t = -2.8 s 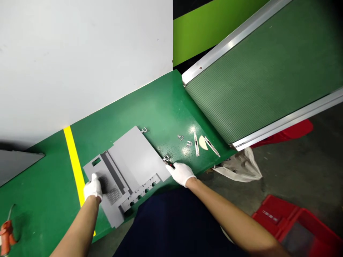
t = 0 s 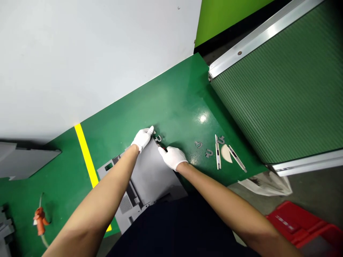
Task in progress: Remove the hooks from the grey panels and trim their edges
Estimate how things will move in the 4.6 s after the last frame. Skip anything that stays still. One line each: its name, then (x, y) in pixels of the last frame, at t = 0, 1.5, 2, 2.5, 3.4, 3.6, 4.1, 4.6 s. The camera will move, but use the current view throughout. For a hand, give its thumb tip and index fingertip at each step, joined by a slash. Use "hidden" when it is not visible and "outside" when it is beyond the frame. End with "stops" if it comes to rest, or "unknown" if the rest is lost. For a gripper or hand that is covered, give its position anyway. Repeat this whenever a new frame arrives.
black-handled cutting pliers: (162, 146) (159, 145) (161, 146) (160, 145) (159, 145) (160, 146) (180, 162) (180, 162)
small grey hook: (158, 138) (159, 140) (159, 139) (159, 138) (161, 137) (159, 134) (182, 139) hidden
left hand: (155, 126)/(155, 135) (163, 139)/(157, 139) (162, 140)/(159, 142) unknown
right hand: (160, 148)/(166, 155) (158, 148)/(164, 155) (158, 148)/(165, 154) (159, 147)/(164, 154) (159, 147)/(166, 155) (163, 148)/(168, 157) (193, 160)/(197, 155) (219, 143)/(216, 142)

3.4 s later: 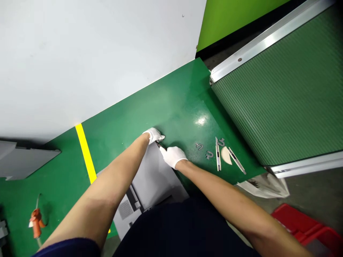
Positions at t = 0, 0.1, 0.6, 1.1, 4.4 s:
grey plastic panel: (148, 184) (144, 183) (144, 183) (144, 183) (120, 212)
black-handled cutting pliers: (160, 146) (161, 148) (181, 163) (181, 163) (197, 161)
small grey hook: (162, 138) (160, 136) (182, 141) hidden hidden
left hand: (167, 138)/(161, 139) (166, 131)/(161, 135) (187, 140)/(184, 144) (198, 150)/(201, 145) (59, 147)/(62, 162)
right hand: (160, 148)/(166, 156) (164, 150)/(169, 158) (194, 162)/(197, 157) (219, 145)/(216, 145) (203, 157)/(204, 158)

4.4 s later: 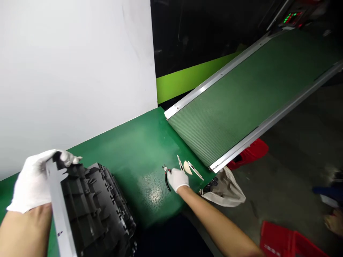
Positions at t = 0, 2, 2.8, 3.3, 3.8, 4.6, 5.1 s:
grey plastic panel: (91, 213) outside outside outside outside outside outside
black-handled cutting pliers: (167, 177) (149, 195) stops
utility knife: (180, 163) hidden hidden outside outside (24, 192) (19, 205)
left hand: (65, 149)/(61, 160) (57, 160)/(59, 171) (59, 157)/(59, 170) (62, 157)/(60, 170) (40, 155)/(51, 172) (38, 157)/(45, 172) (43, 156)/(47, 172)

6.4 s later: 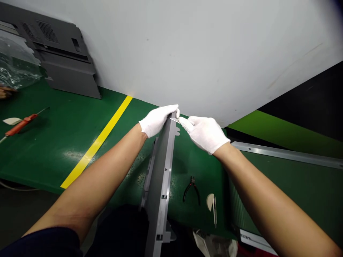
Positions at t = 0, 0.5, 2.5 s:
grey plastic panel: (161, 183) (161, 184) (159, 192)
utility knife: (178, 121) (176, 135) (178, 156)
left hand: (179, 105)/(179, 118) (181, 106)/(179, 118) (171, 105)/(162, 109)
right hand: (179, 119)/(191, 134) (178, 134)/(191, 146) (152, 162)/(174, 174)

